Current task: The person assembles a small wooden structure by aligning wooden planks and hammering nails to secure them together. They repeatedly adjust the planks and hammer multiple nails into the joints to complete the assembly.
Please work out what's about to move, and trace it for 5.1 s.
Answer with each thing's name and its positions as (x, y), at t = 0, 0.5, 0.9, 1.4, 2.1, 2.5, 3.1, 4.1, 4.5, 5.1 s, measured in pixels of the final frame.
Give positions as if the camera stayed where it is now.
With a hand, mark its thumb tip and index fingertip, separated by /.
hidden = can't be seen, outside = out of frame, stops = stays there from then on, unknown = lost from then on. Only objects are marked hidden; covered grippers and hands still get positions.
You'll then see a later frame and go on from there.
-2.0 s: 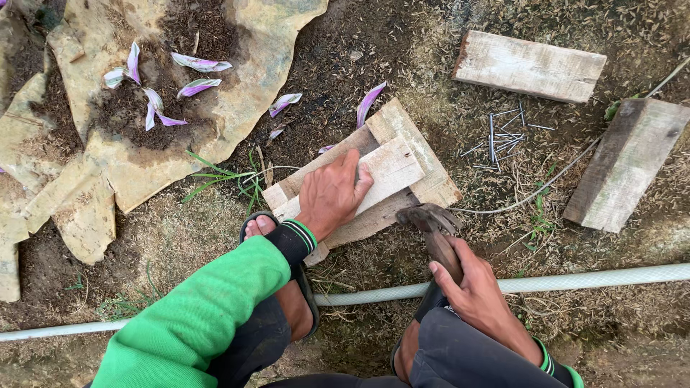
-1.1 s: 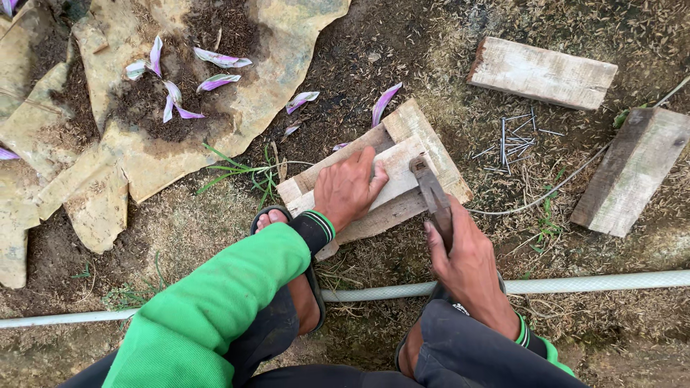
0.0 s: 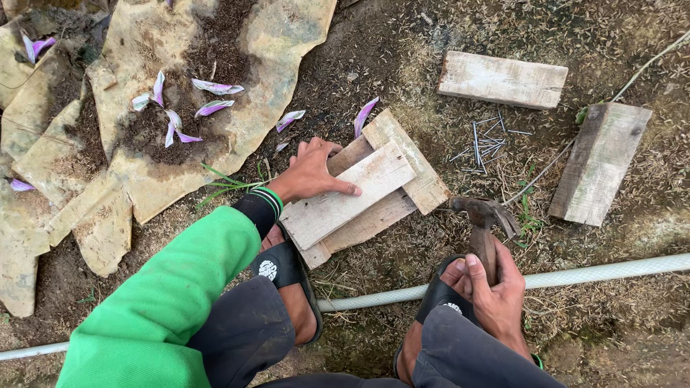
flat pale wooden plank: (347, 195) (349, 194) (350, 193) (336, 171) stops
left hand: (358, 198)/(338, 151) (358, 195)/(340, 146) (374, 212)/(359, 159) (359, 188)/(343, 132) (366, 186)/(343, 133) (361, 174)/(342, 134) (361, 174)/(341, 137) (357, 171)/(334, 150) stops
right hand: (470, 258)/(481, 236) (469, 256)/(479, 233) (469, 253)/(478, 233) (470, 253)/(479, 233) (471, 251)/(481, 230) (469, 248)/(477, 228) (467, 246)/(475, 225) (469, 242)/(470, 231) stops

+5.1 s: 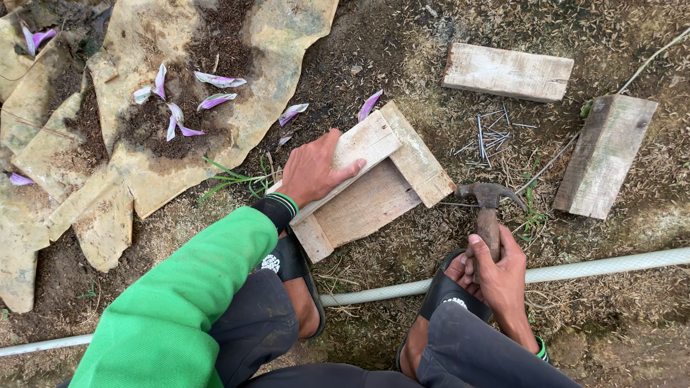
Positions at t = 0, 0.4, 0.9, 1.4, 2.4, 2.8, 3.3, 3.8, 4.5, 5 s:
flat pale wooden plank: (335, 167) (334, 168) (333, 167) (335, 171) (337, 171) (330, 171) (329, 172) (324, 184) (308, 197) (310, 195)
weathered gray wooden block: (606, 155) (606, 155) (606, 155) (606, 155) (548, 159) (477, 178) (560, 166) (441, 164) (400, 157) (400, 154)
whitish wooden block with brown end: (508, 72) (508, 72) (508, 72) (508, 72) (477, 66) (445, 82) (485, 79) stops
left hand: (363, 162)/(336, 147) (364, 162)/(336, 147) (361, 161)/(335, 143) (363, 165)/(337, 149) (364, 168)/(335, 156) (354, 165)/(328, 153) (361, 174)/(328, 160) (363, 197)/(331, 167) (342, 203)/(315, 178) (343, 203)/(317, 176)
right hand: (473, 237)/(474, 230) (476, 236)/(476, 229) (479, 235)/(475, 230) (565, 212)/(577, 205) (517, 194)/(558, 190) (458, 213)/(498, 197) (530, 200)/(568, 194) (446, 201)/(474, 173) (411, 193)/(427, 153) (411, 192)/(428, 152)

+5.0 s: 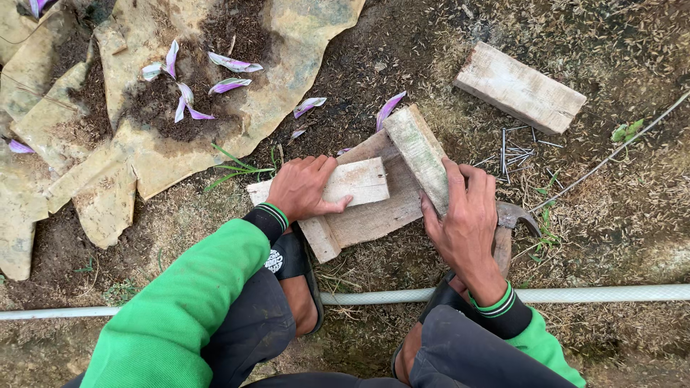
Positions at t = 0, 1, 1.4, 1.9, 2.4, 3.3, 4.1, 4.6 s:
weathered gray wooden block: (423, 160) (421, 159) (428, 153) (425, 151) (425, 150) (432, 148) (492, 185) (427, 168)
left hand: (353, 200)/(328, 170) (353, 198)/(329, 165) (369, 192)/(373, 133) (394, 191)/(384, 150) (401, 161)/(393, 150) (391, 168)/(379, 163) (375, 159)/(354, 130) (334, 225)/(319, 170)
right hand: (426, 196)/(449, 159) (425, 193)/(448, 161) (424, 183)/(454, 157) (422, 184)/(451, 156) (425, 182)/(449, 154) (430, 182)/(455, 154) (482, 223)/(519, 198) (436, 192)/(452, 164)

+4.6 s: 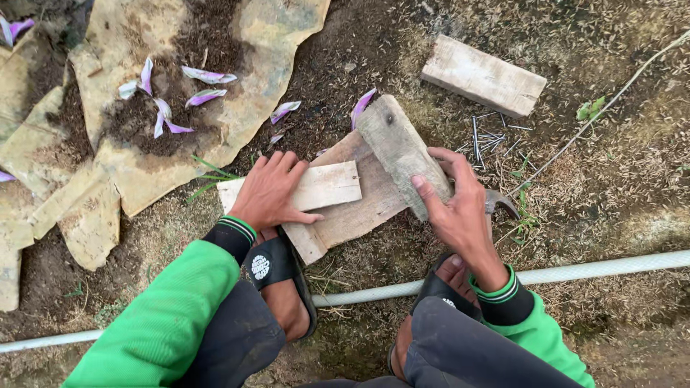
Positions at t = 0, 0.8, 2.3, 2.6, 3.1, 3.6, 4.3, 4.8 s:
flat pale wooden plank: (290, 191) (290, 170) (641, 34) (685, 69) stops
partly assembled wooden frame: (361, 203) (361, 203) (689, 289) outside outside outside outside outside
weathered gray wooden block: (403, 156) (400, 145) outside outside outside outside stops
left hand: (320, 221)/(303, 168) (314, 192)/(293, 149) (680, 93)/outside outside outside outside outside outside
right hand: (415, 180)/(429, 151) (400, 187)/(426, 143) outside outside (662, 348)/(665, 336) (646, 343)/(666, 335) stops

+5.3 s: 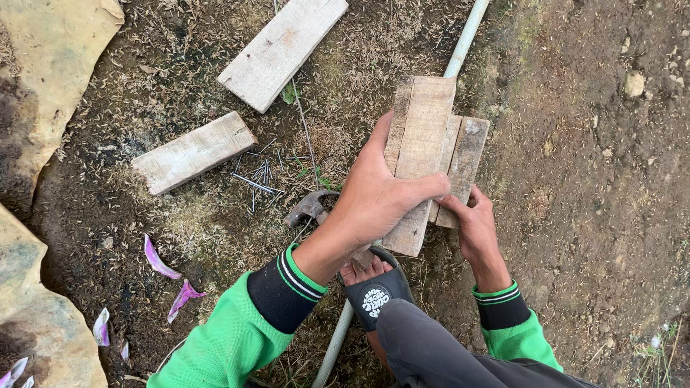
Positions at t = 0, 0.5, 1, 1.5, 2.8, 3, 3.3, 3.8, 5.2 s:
partly assembled wooden frame: (422, 162) (424, 164) (423, 165) (346, 170) (147, 350) (144, 348) (136, 354) (132, 342) (125, 339)
weathered gray wooden block: (464, 170) (464, 171) (462, 173) (403, 156) (180, 298) (175, 301) (162, 312) (136, 284) (131, 290)
left hand: (443, 182)/(394, 108) (444, 187)/(393, 110) (442, 188)/(392, 114) (373, 223)/(309, 118) (181, 369)/(94, 323) (180, 370)/(96, 322) (169, 373)/(86, 316) (162, 365)/(84, 302) (158, 364)/(75, 304)
right hand: (444, 194)/(448, 180) (443, 193)/(446, 179) (440, 195)/(445, 181) (390, 196)/(389, 179) (271, 198)/(271, 190) (272, 194)/(276, 189) (268, 208)/(251, 198) (222, 273)/(215, 267) (221, 281)/(215, 271)

